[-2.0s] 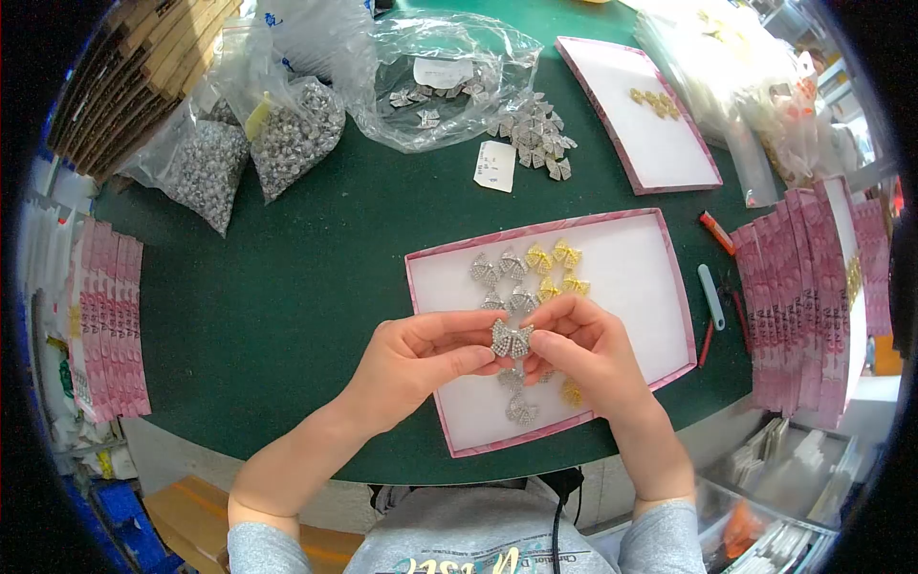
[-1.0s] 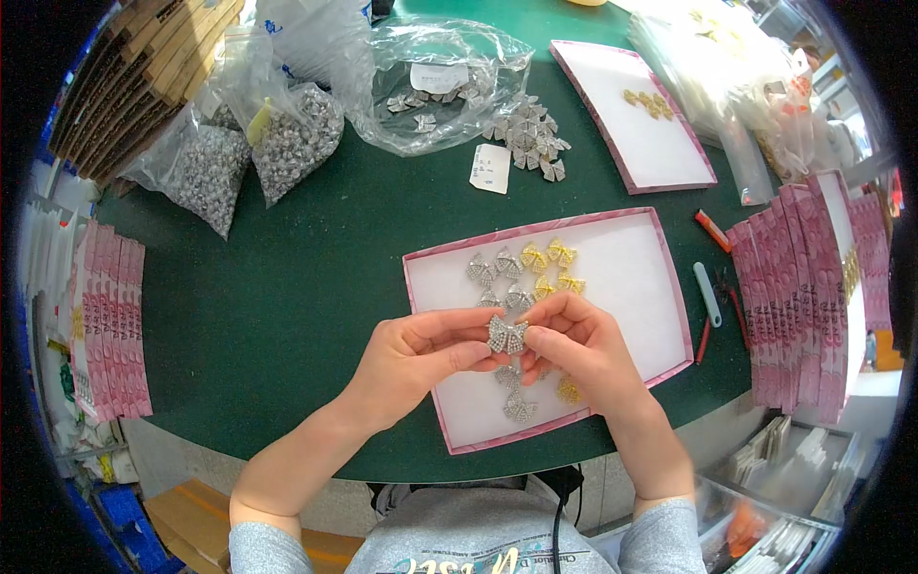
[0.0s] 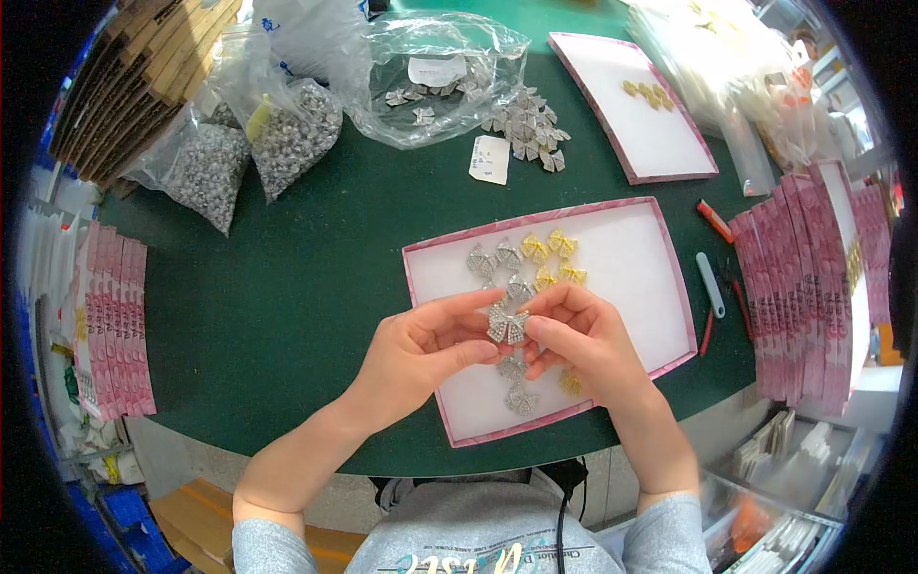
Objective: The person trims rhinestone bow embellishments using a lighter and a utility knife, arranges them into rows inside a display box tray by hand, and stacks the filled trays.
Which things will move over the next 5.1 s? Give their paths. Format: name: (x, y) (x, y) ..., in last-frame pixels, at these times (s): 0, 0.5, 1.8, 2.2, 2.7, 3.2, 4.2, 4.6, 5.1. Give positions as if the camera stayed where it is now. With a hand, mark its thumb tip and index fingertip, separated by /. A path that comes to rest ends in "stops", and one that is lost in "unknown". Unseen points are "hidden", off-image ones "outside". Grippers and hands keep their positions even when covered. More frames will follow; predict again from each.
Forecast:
silver rhinestone bow: (506, 326) (504, 330) (503, 328) (504, 330) (500, 331) (564, 386) stops
left hand: (489, 353)/(495, 295) (493, 353)/(499, 304) (493, 351)/(497, 308) (493, 353)/(497, 306) (488, 356)/(494, 307) (454, 331)/(458, 284) (536, 417)/(545, 394) stops
right hand: (533, 324)/(526, 313) (532, 325)/(521, 319) (543, 311)/(519, 317) (543, 311)/(517, 316) (518, 359)/(526, 328) (569, 407)/(580, 383) (592, 406)/(590, 379) stops

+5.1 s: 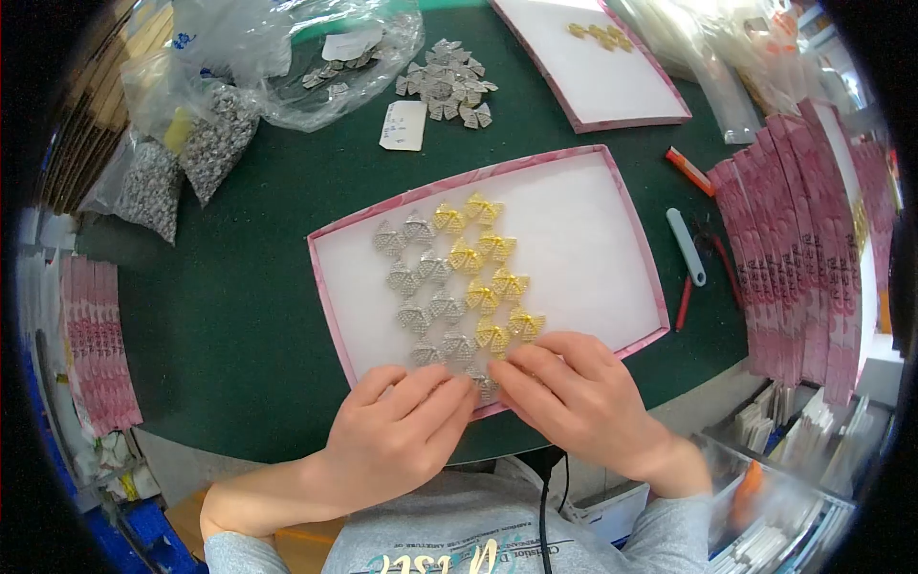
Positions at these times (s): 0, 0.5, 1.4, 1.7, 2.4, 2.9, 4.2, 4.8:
silver rhinestone bow: (483, 386) (465, 381) (455, 383) (456, 382) (458, 407) hidden hidden hidden
pink tray of silver and gold bows: (491, 278) (487, 294) (480, 295) (480, 296) (499, 273) (520, 347) (869, 209) (850, 215)
left hand: (455, 416)/(462, 396) (340, 355)/(329, 313) (335, 349)/(325, 303) (336, 349)/(327, 302) (315, 419)/(314, 354) (186, 496)/(204, 338) (857, 130)/(851, 133) (831, 143)/(828, 145)
right hand: (524, 399)/(513, 367) (498, 424)/(488, 382) (495, 395)/(480, 372) (495, 393)/(479, 371) (661, 300)/(658, 286) (705, 493)/(723, 411) (887, 298)/(875, 292) (855, 299)/(848, 295)

